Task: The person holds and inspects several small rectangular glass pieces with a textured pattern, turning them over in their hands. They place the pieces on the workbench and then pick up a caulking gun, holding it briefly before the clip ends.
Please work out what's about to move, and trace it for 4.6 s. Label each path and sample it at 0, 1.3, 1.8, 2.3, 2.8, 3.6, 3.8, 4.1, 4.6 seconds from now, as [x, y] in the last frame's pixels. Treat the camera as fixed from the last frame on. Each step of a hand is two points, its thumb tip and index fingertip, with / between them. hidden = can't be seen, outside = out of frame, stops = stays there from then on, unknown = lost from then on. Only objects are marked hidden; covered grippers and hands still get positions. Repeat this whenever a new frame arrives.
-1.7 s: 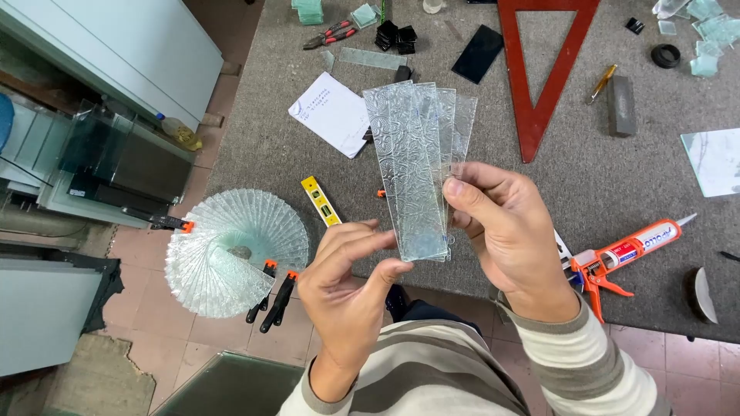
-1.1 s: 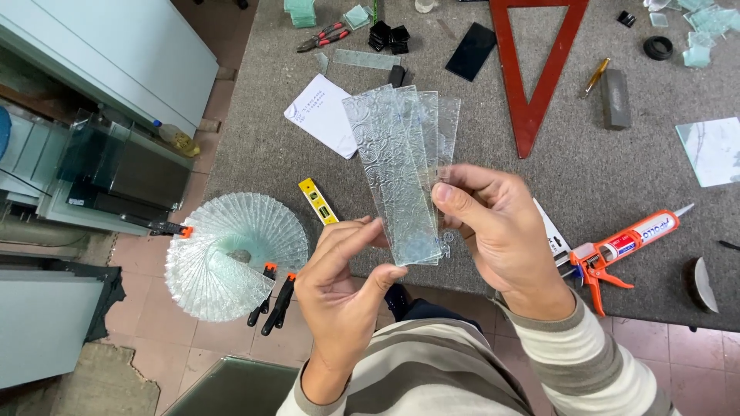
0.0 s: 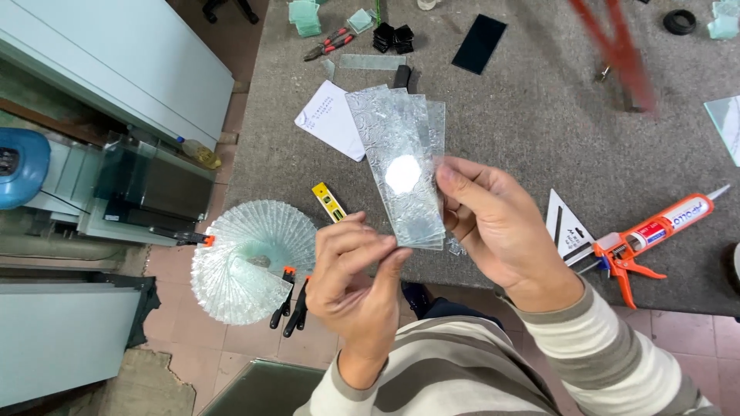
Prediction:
fanned stack of textured glass strips: [405, 165] [379, 162] [362, 165] [328, 156] [340, 188] [361, 191] [358, 187] [363, 182] [372, 182]
left hand: [409, 247]/[393, 244] [367, 253]/[353, 248] [355, 243]/[339, 237] [306, 247]/[282, 238] [325, 222]/[343, 186] [378, 207]/[354, 183] [380, 203]/[351, 187] [390, 203]/[353, 190] [395, 206]/[358, 185]
right hand: [438, 172]/[429, 180] [418, 171]/[411, 174] [414, 156]/[404, 158] [386, 142]/[387, 161] [369, 198]/[365, 194] [408, 256]/[425, 201] [397, 256]/[433, 211] [405, 241]/[441, 208] [424, 236]/[450, 208]

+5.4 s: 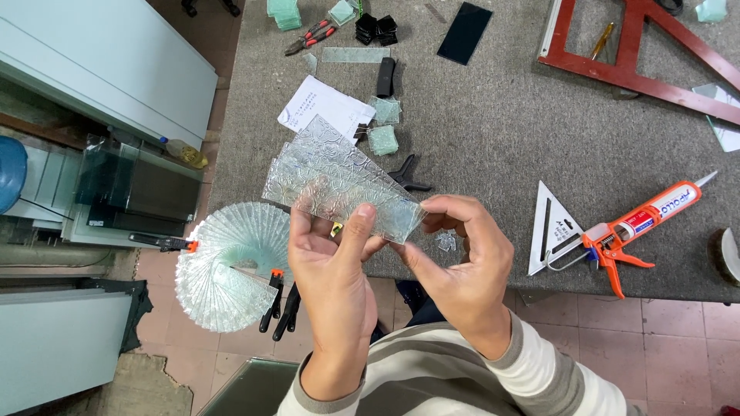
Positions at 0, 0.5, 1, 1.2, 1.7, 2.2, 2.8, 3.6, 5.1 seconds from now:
fanned stack of textured glass strips: [342, 183] [347, 186] [392, 228] [391, 234] [387, 241] [378, 233] [381, 240] [380, 238] [387, 259]
left hand: [365, 207]/[322, 186] [364, 210]/[331, 185] [404, 245]/[388, 222] [399, 242]/[391, 227] [398, 237]/[390, 239] [393, 236]/[384, 239] [390, 244]/[381, 247] [388, 237]/[375, 251] [397, 259]/[391, 259]
right hand: [403, 236]/[427, 208] [435, 229]/[436, 195] [413, 227]/[411, 225] [409, 234]/[408, 234] [405, 242]/[403, 242] [407, 224]/[393, 196] [397, 244]/[387, 214] [524, 267]/[510, 272] [404, 278]/[392, 214]

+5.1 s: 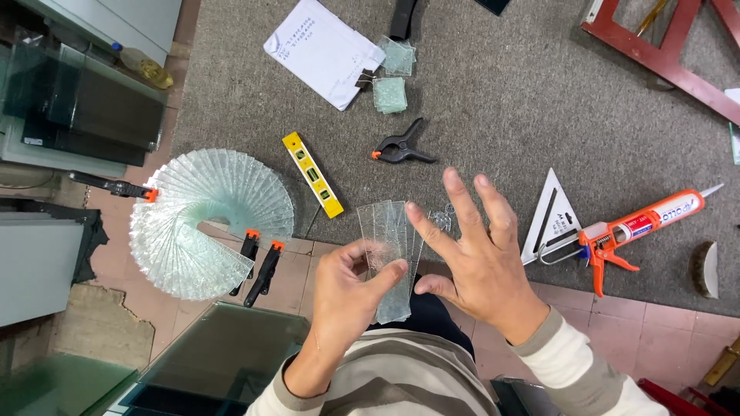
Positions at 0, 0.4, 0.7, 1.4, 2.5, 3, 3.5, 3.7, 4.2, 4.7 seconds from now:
fanned stack of textured glass strips: [391, 259] [395, 258] [400, 252] [406, 255] [422, 283] [439, 278] [454, 277] [445, 267] [424, 238] [456, 192]
left hand: [404, 261]/[395, 258] [409, 259]/[401, 261] [411, 254]/[402, 260] [417, 262]/[398, 275] [439, 287]/[429, 290] [452, 283]/[441, 277] [468, 282]/[456, 282] [456, 272]/[451, 274] [435, 244]/[425, 237] [464, 180]/[453, 182]
right hand: [415, 296]/[408, 210] [423, 312]/[410, 220] [534, 296]/[486, 242] [551, 301]/[507, 284] [457, 323]/[440, 240] [503, 357]/[479, 264] [525, 342]/[493, 253] [582, 289]/[563, 260] [585, 279]/[551, 284] [494, 301]/[576, 256]

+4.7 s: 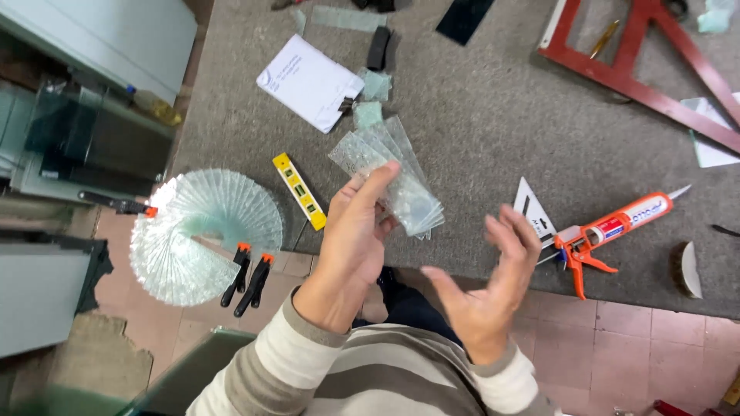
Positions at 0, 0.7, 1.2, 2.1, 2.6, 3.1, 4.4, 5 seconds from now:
fanned stack of textured glass strips: [391, 176] [394, 142] [385, 136] [382, 140] [392, 138] [393, 143] [410, 168] [423, 165]
left hand: [395, 164]/[389, 168] [408, 135]/[392, 134] [393, 131]/[362, 136] [391, 136]/[370, 140] [417, 154]/[390, 131] [418, 154]/[378, 139] [438, 175]/[400, 158] [451, 175]/[416, 160]
right hand: [425, 266]/[489, 221] [430, 237]/[497, 184] [429, 222]/[487, 175] [428, 225]/[479, 173] [446, 214]/[500, 170] [454, 233]/[509, 179] [470, 247]/[519, 197] [478, 243]/[522, 191]

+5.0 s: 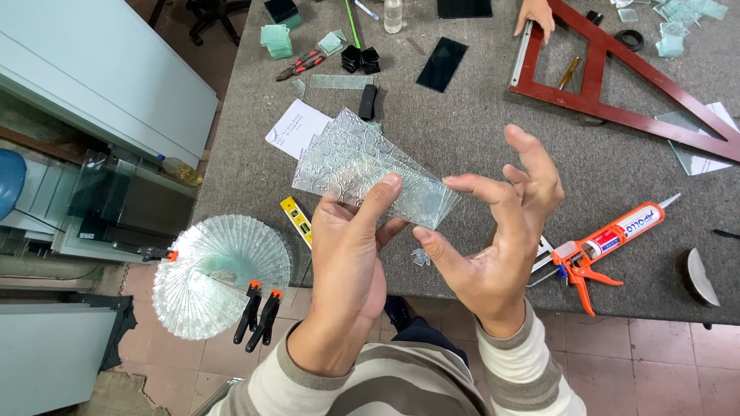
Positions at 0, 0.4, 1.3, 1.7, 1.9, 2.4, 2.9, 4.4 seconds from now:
fanned stack of textured glass strips: [370, 172] [370, 170] [370, 170] [372, 171] [372, 170] [383, 156] [361, 147] [350, 235]
left hand: [393, 178]/[371, 172] [393, 176]/[373, 166] [390, 179]/[368, 182] [392, 182]/[366, 183] [391, 179]/[371, 178] [395, 150]/[386, 156] [386, 149]/[366, 146] [340, 219]/[336, 225]
right hand: [416, 227]/[447, 184] [415, 225]/[446, 185] [409, 230]/[442, 190] [410, 233]/[441, 197] [409, 239]/[451, 188] [411, 212]/[465, 165] [411, 210]/[457, 173] [369, 288]/[378, 270]

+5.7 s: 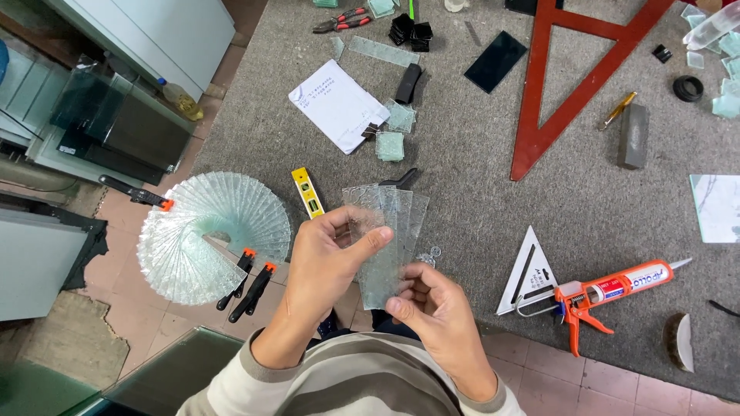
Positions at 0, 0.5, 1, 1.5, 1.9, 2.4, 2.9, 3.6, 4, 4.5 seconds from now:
fanned stack of textured glass strips: [384, 243] [389, 249] [389, 251] [390, 253] [415, 232] [413, 203] [421, 223] [382, 247] [381, 249] [373, 260]
left hand: [389, 231]/[383, 229] [395, 236]/[390, 235] [395, 238]/[391, 239] [396, 240]/[390, 240] [374, 241]/[383, 218] [377, 281]/[372, 282] [359, 270]/[362, 256] [386, 257]/[385, 252] [379, 258]/[376, 255] [370, 268]/[361, 263]
right hand: [389, 299]/[394, 282] [404, 286]/[398, 291] [404, 287]/[398, 292] [404, 290]/[399, 295] [426, 270]/[420, 274] [430, 249]/[423, 249] [431, 256]/[422, 255] [399, 261]/[395, 260] [401, 297]/[393, 297] [400, 298]/[393, 298]

